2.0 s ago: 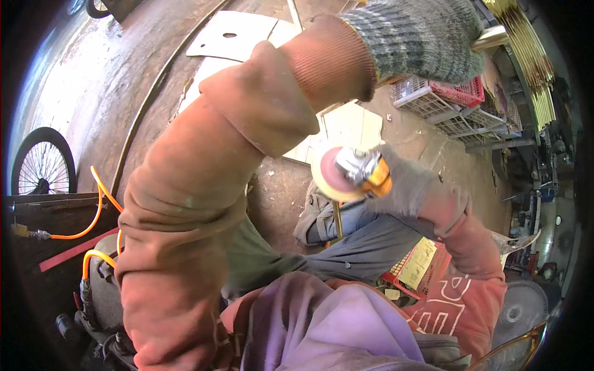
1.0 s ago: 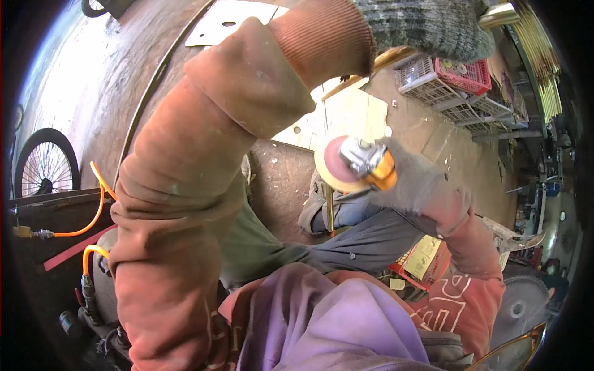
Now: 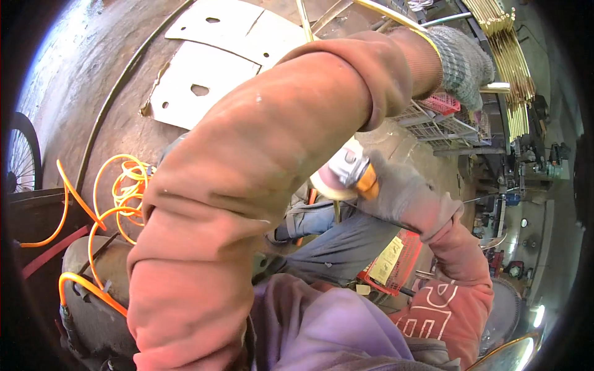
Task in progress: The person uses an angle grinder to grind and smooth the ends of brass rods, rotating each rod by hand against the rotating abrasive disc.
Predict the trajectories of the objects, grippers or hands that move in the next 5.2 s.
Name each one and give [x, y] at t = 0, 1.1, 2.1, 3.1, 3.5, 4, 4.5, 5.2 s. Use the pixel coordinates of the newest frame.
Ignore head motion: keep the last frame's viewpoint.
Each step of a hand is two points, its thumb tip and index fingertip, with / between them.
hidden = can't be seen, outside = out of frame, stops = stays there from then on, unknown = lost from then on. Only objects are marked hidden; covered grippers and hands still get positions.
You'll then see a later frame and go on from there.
yellow angle grinder: [357, 174] [349, 163] [407, 208] [405, 215] [308, 192] [298, 177] [311, 173] [346, 155]
brass rod frame: [338, 209] [345, 204] [318, 86] [305, 92] [328, 100] [325, 93] [329, 96] [291, 180]
left hand: [471, 108]/[471, 85] [472, 112]/[473, 92] outside outside outside outside [392, 2]/outside [478, 98]/[451, 73]
right hand: [367, 199]/[370, 160] [353, 187]/[361, 150] [429, 198]/[410, 187] [419, 202]/[408, 185] [306, 223]/[313, 179] [296, 206]/[300, 164] [309, 209]/[312, 159] [353, 190]/[342, 148]

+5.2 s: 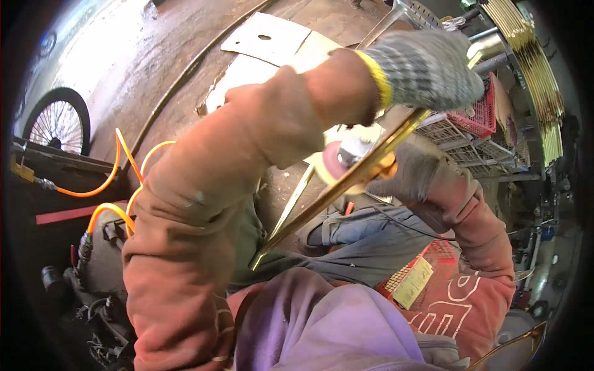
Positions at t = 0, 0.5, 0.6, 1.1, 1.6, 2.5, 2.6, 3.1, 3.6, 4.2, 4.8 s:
yellow angle grinder: [364, 158] [367, 171] [381, 176] [362, 174] [352, 197] [398, 187] [398, 187] [397, 178] [392, 182] [374, 184] [333, 176]
brass rod frame: [311, 173] [351, 217] [357, 219] [340, 210] [344, 188] [320, 111] [297, 109] [329, 55] [370, 55] [355, 83] [374, 92]
left hand: [471, 88]/[448, 71] [485, 124]/[470, 111] [490, 137]/[475, 124] [475, 110]/[458, 92] [471, 100]/[452, 75] [368, 44]/[350, 47] [344, 73]/[320, 57] outside unknown
right hand: [369, 189]/[361, 152] [375, 187]/[362, 162] [388, 194]/[382, 174] [351, 202]/[338, 181] [339, 222]/[339, 182] [407, 168]/[398, 159] [404, 168]/[397, 158] [407, 165]/[398, 155] [396, 169]/[396, 159] [367, 180]/[372, 163] [325, 202]/[340, 165]

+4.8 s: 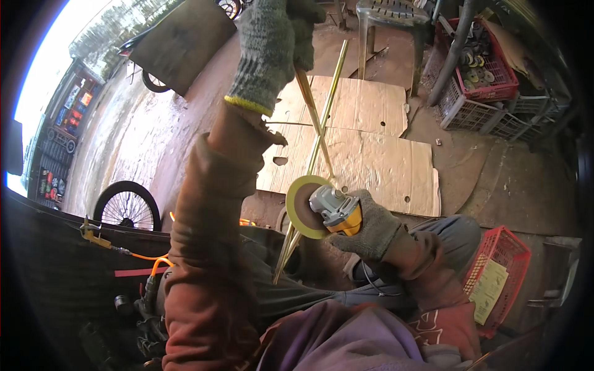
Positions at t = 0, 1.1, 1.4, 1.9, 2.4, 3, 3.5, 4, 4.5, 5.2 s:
yellow angle grinder: [341, 215] [352, 172] [360, 190] [368, 166] [371, 171] [381, 203] [377, 219] [366, 205] [367, 201] [366, 193]
brass rod frame: [320, 135] [309, 137] [309, 146] [308, 136] [309, 215] [318, 245] [321, 261] [323, 244] [314, 242] [289, 237]
left hand: outside/[308, 14] outside/[332, 23] outside/[360, 31] outside/[344, 20] outside/[408, 34] [468, 84]/[470, 102] [484, 78]/[489, 116] [485, 78]/[490, 115] [477, 91]/[479, 110] [357, 34]/[394, 73]
right hand: [334, 241]/[350, 203] [346, 202]/[361, 168] [357, 219]/[372, 179] [363, 196]/[378, 155] [370, 203]/[384, 162] [384, 233]/[397, 184] [380, 241]/[390, 194] [368, 229]/[380, 182] [366, 228]/[382, 176] [360, 222]/[376, 176]

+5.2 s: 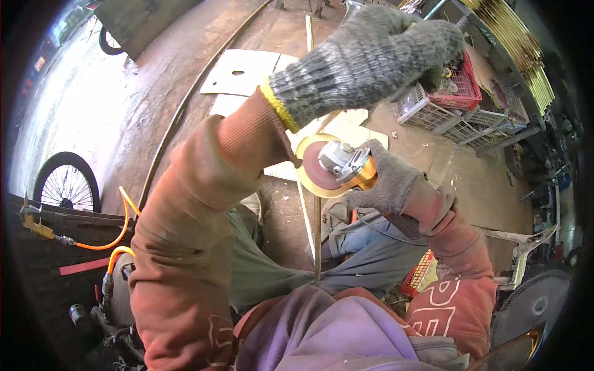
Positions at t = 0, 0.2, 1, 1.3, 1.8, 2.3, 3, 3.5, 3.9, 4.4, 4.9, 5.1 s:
yellow angle grinder: [355, 169] [352, 167] [341, 160] [340, 166] [339, 157] [347, 159] [347, 158] [347, 168] [354, 176] [351, 176] [346, 182] [349, 183]
brass rod frame: [317, 204] [318, 197] [319, 101] [319, 102] [305, 106] [290, 118] [285, 121] [290, 131] [294, 216] [304, 216] [305, 226] [310, 223]
left hand: [456, 39]/[446, 70] [417, 10]/[423, 51] outside outside outside/[303, 16] outside/[359, 34] outside/[369, 38] outside/[419, 29] [453, 49]/[446, 48] [484, 84]/[484, 95] [477, 102]/[477, 108] [484, 98]/[482, 107]
right hand: [351, 197]/[365, 154] [349, 194]/[358, 155] [338, 183]/[339, 151] [338, 188]/[341, 155] [334, 181]/[339, 153] [346, 188]/[354, 149] [344, 185]/[351, 145] [349, 198]/[356, 154] [353, 206]/[363, 158] [351, 205]/[364, 154] [350, 214]/[362, 167] [351, 212]/[363, 167]

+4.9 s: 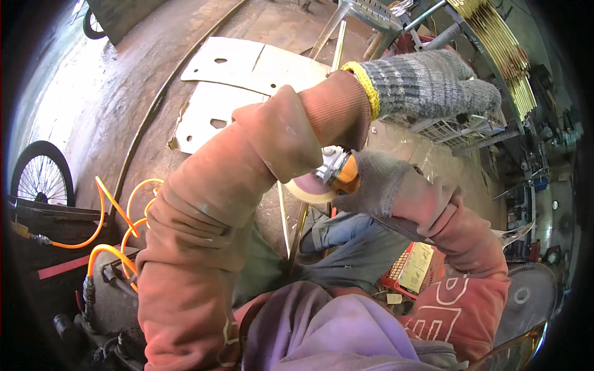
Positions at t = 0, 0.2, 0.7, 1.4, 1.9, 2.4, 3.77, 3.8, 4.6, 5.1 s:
yellow angle grinder: [338, 173] [342, 174] [368, 182] [368, 178] [367, 177] [364, 182] [330, 168] [331, 169] [343, 187] [330, 202]
brass rod frame: [303, 215] [306, 212] [348, 141] [352, 142] [349, 140] [351, 143] [351, 141] [354, 141] [355, 206] [368, 146]
left hand: [475, 104]/[471, 110] [480, 101]/[476, 109] [500, 150]/[479, 150] [499, 155]/[482, 158] [501, 151]/[483, 153] [502, 157]/[483, 157] [497, 156]/[478, 156] [500, 155]/[481, 157] [483, 101]/[483, 105] [432, 50]/[422, 43]
right hand: [343, 205]/[353, 159] [344, 202]/[355, 159] [406, 228]/[398, 207] [405, 237]/[400, 207] [396, 241]/[392, 206] [397, 241]/[390, 210] [379, 214]/[370, 197] [376, 215]/[364, 199] [340, 212]/[356, 176] [333, 229]/[339, 192]

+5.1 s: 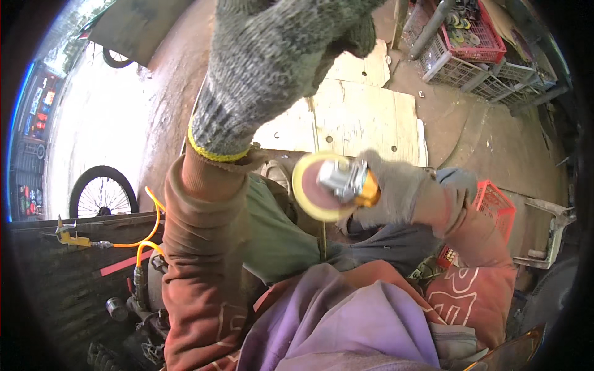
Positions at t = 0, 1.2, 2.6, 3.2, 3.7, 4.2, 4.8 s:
yellow angle grinder: [355, 184] [322, 153] [421, 152] [440, 152] [458, 157] [448, 155] [444, 154]
brass rod frame: [315, 139] [275, 105] [257, 118] [201, 94] [81, 110] [109, 37] [262, 78]
left hand: outside [100, 57]/[130, 103] [309, 149]/[322, 164] [286, 138]/[282, 138] [175, 101]/[172, 103] [118, 107]/[118, 114] [217, 40]/[217, 43]
right hand: [358, 213]/[365, 172] [319, 184]/[319, 152] [434, 125]/[418, 118] [466, 132]/[441, 120] [486, 143]/[464, 127] [480, 142]/[455, 126] [474, 137]/[444, 120]

